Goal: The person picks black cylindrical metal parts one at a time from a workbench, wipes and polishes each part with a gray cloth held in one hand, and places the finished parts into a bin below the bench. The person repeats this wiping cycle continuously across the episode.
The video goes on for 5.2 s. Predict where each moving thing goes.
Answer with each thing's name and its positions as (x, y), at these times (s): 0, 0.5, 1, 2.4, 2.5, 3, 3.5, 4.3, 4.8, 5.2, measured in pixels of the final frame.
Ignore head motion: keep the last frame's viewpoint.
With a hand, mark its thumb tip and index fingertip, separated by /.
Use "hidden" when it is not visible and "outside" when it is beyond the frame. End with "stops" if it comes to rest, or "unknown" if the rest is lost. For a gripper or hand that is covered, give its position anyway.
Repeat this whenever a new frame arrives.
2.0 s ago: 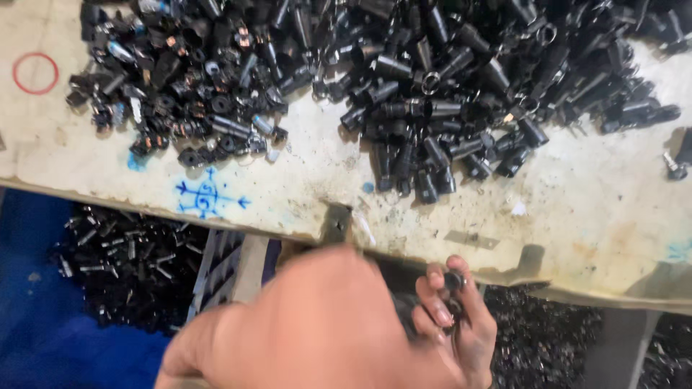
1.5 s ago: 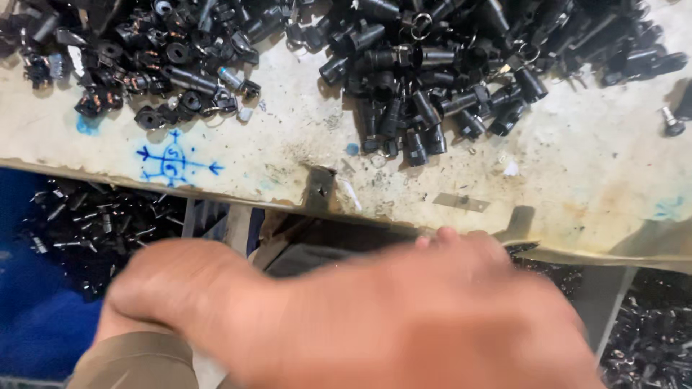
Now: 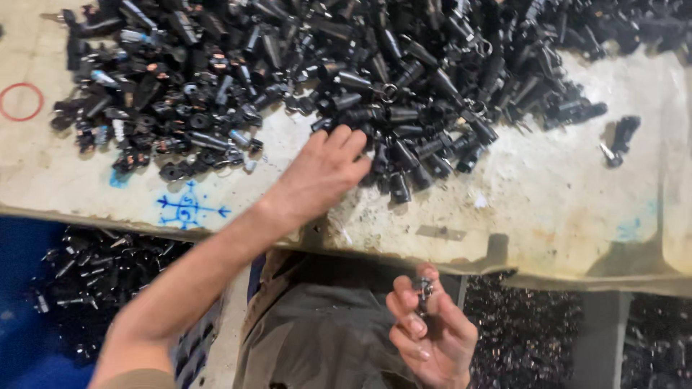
black cylindrical lock housing: (351, 146) (334, 272) (384, 305) hidden hidden hidden hidden hidden hidden hidden
black cylindrical lock housing: hidden hidden hidden (325, 172) (300, 202) hidden hidden hidden hidden hidden
black cylindrical lock housing: hidden hidden hidden hidden hidden hidden hidden (295, 128) (385, 312) hidden
small round black switch insert: (425, 286) (431, 282) (429, 307) hidden hidden hidden hidden hidden hidden hidden
small round black switch insert: hidden hidden hidden hidden hidden hidden hidden (414, 288) (395, 309) hidden
left hand: (348, 175)/(357, 165) (368, 293)/(365, 262) (398, 330)/(400, 280) (324, 190)/(327, 167) (328, 216)/(326, 181) (381, 366)/(406, 248) (282, 332)/(305, 249) (293, 131)/(296, 114) (398, 338)/(402, 257) (307, 328)/(333, 247)
right hand: (440, 297)/(426, 278) (446, 295)/(427, 270) (434, 314)/(445, 301) (454, 298)/(440, 269) (448, 302)/(437, 274) (389, 326)/(396, 308) (384, 302)/(381, 279) (437, 283)/(412, 265) (395, 318)/(409, 307) (405, 298)/(400, 281)

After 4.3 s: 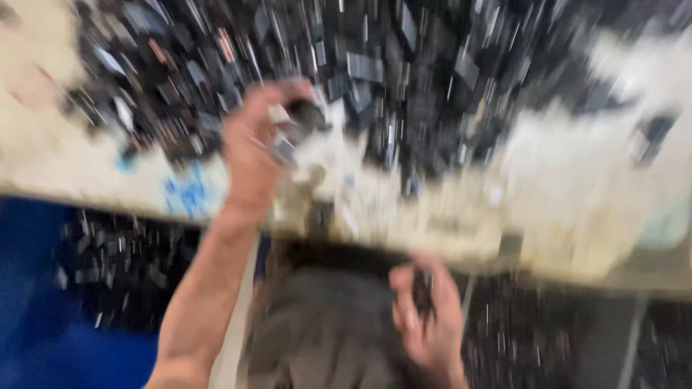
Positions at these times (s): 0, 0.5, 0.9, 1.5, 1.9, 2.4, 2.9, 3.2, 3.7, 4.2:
black cylindrical lock housing: (303, 116) (390, 308) hidden hidden hidden hidden hidden hidden hidden hidden
black cylindrical lock housing: hidden (374, 140) (374, 140) (393, 128) (394, 294) hidden hidden hidden hidden hidden
black cylindrical lock housing: hidden hidden hidden hidden (349, 140) (349, 140) (349, 140) (349, 140) (344, 142) (282, 156)
small round black switch insert: (422, 283) (400, 305) hidden hidden hidden hidden hidden hidden hidden hidden
small round black switch insert: hidden hidden hidden (445, 293) (442, 312) hidden hidden hidden hidden hidden
left hand: (300, 119)/(304, 101) (402, 336)/(409, 254) (310, 320)/(339, 239) (385, 139)/(397, 128) (413, 326)/(412, 271) (373, 354)/(435, 266) (217, 302)/(216, 231) (280, 214)/(318, 158) (292, 166)/(336, 143) (293, 180)/(298, 159)
right hand: (445, 279)/(421, 260) (400, 315)/(415, 305) (411, 295)/(407, 277) (466, 296)/(441, 267) (437, 326)/(454, 306) (408, 333)/(414, 310) (553, 300)/(558, 286) (506, 238)/(555, 232) (469, 255)/(499, 238) (531, 300)/(521, 289)

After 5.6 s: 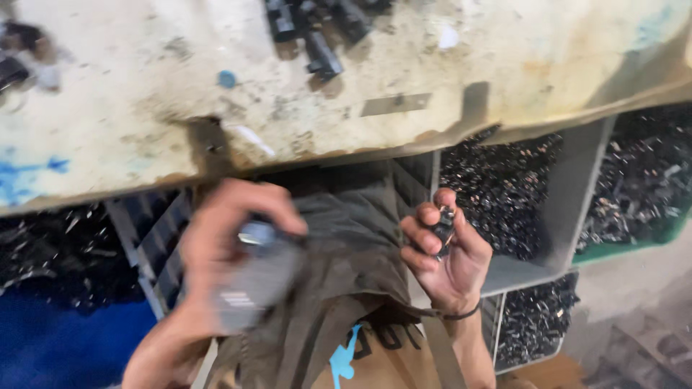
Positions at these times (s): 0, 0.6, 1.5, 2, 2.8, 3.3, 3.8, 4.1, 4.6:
black cylindrical lock housing: (255, 233) (351, 249) hidden hidden hidden hidden hidden hidden hidden
black cylindrical lock housing: hidden hidden hidden hidden (137, 139) (81, 125) (33, 112) (8, 106) (332, 198)
small round black switch insert: (446, 219) (373, 242) hidden hidden hidden hidden hidden hidden hidden
small round black switch insert: hidden hidden hidden (368, 155) (371, 180) (365, 179) (358, 177) (353, 175) (353, 191)
left hand: (296, 249)/(287, 220) (364, 291)/(356, 212) (321, 267)/(357, 165) (122, 198)/(16, 131) (177, 151)/(194, 114) (342, 240)/(355, 146) (236, 224)/(224, 200) (22, 117)/(34, 56) (343, 224)/(321, 195)
right hand: (467, 212)/(454, 201) (396, 252)/(403, 237) (343, 234)/(340, 222) (393, 133)/(361, 127) (389, 194)/(376, 172) (373, 183)/(373, 174) (350, 174)/(340, 168) (368, 156)/(334, 147) (370, 197)/(368, 182)

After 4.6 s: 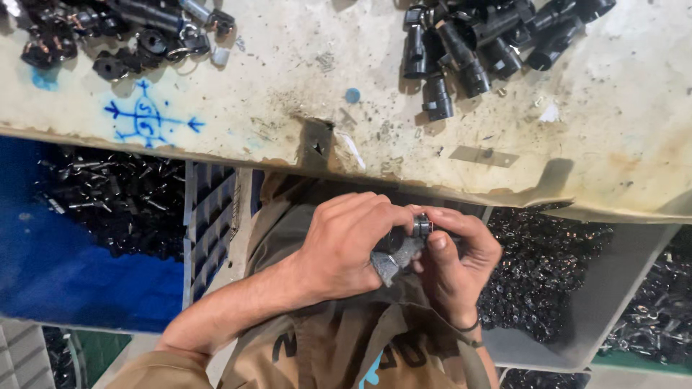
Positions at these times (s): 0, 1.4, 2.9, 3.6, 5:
black cylindrical lock housing: (415, 52) (409, 48) (362, 222) (393, 249) hidden
small round black switch insert: hidden (447, 232) (443, 244) (442, 251) hidden
left hand: (411, 254)/(405, 222) (412, 58)/(405, 25) (387, 224)/(380, 190) (419, 274)/(414, 240) (190, 223)/(162, 156)
right hand: (440, 237)/(438, 222) (465, 236)/(454, 225) (473, 233)/(441, 235) (456, 261)/(448, 228) (500, 229)/(495, 189)

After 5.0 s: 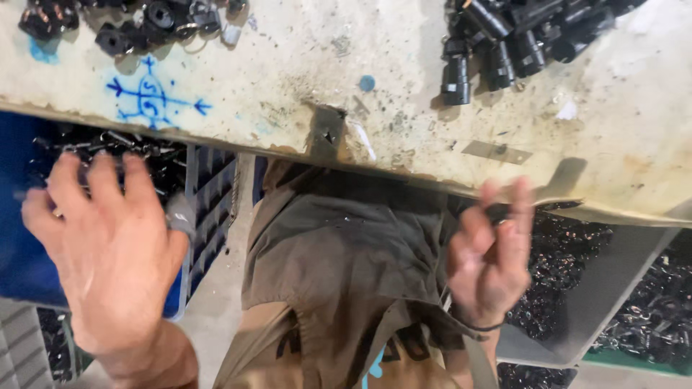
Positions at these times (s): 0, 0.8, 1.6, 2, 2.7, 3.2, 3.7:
black cylindrical lock housing: (455, 80) (402, 229) hidden hidden hidden hidden hidden
black cylindrical lock housing: hidden (471, 29) (471, 29) (471, 29) (389, 203) hidden hidden
small round black switch insert: (498, 214) (476, 241) hidden hidden hidden hidden hidden
small round black switch insert: hidden hidden hidden (456, 222) (484, 219) (427, 254) (414, 243)
left hand: (193, 209)/(166, 138) (423, 254)/(422, 218) (368, 290)/(433, 214) (377, 93)/(406, 51) (415, 227)/(411, 196) (412, 282)/(467, 185) (388, 288)/(445, 180)
right hand: (510, 227)/(507, 186) (497, 258)/(498, 241) (401, 270)/(402, 255) (486, 224)/(453, 219) (503, 232)/(484, 206) (431, 265)/(441, 247) (403, 253)/(416, 247)

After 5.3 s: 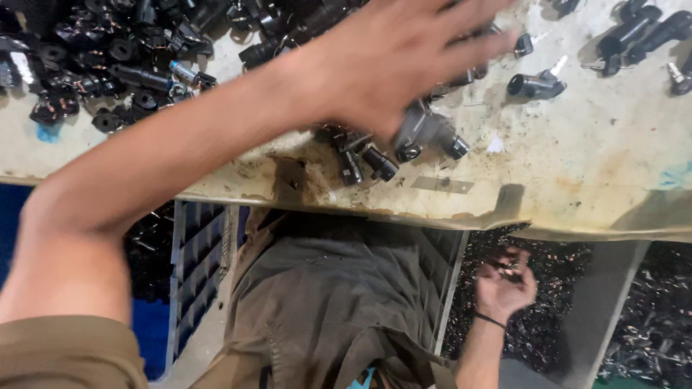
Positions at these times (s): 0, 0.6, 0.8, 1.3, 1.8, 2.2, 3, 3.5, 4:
black cylindrical lock housing: hidden (368, 81) (337, 198) (373, 284) hidden hidden hidden hidden hidden
black cylindrical lock housing: hidden hidden (353, 133) (353, 133) (353, 133) (367, 139) (369, 284) hidden hidden
small round black switch insert: hidden (484, 267) (415, 249) (384, 277) hidden hidden hidden hidden hidden
small round black switch insert: hidden hidden hidden hidden (450, 254) (423, 254) (385, 280) hidden hidden
right hand: (529, 256)/(531, 243) (506, 266)/(494, 256) (438, 252)/(425, 229) (383, 292)/(396, 277) (469, 247)/(450, 228) (443, 265)/(420, 238) (386, 280)/(396, 276) (369, 270)/(373, 244) (430, 263)/(414, 225)

